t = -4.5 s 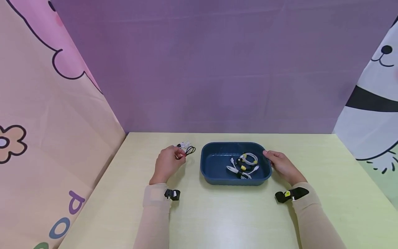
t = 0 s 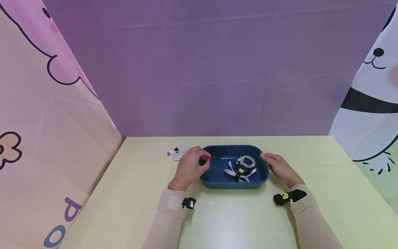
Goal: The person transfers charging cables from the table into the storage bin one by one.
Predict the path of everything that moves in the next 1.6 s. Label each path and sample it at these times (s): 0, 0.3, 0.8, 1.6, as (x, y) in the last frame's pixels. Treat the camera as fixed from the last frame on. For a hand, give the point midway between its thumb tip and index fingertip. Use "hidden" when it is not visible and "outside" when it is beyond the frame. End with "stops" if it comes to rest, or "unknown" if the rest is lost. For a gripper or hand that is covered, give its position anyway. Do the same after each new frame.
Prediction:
black cable with red tie: (212, 157) (214, 158) (216, 159) (221, 162)
left hand: (204, 160) (206, 161) (207, 161) (213, 163)

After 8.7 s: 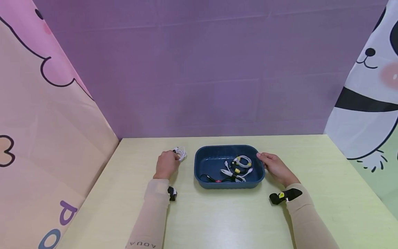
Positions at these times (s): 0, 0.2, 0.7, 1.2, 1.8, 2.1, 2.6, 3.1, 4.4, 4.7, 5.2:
coiled white cable with black tie: (179, 154) (179, 154) (179, 154) (178, 154) (181, 152) (182, 150) (183, 148) (183, 148) (188, 145) (189, 144) (191, 144)
left hand: (175, 159) (175, 160) (175, 160) (174, 158) (176, 156) (178, 155) (179, 153) (179, 153) (182, 151) stops

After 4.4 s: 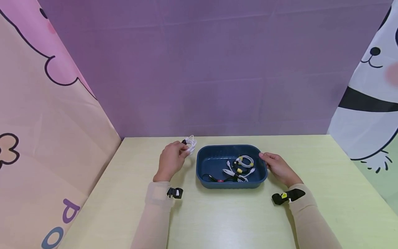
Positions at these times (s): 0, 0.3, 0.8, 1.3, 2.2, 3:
coiled white cable with black tie: (190, 144) (191, 143) (193, 143) (195, 143) (198, 143) (200, 144)

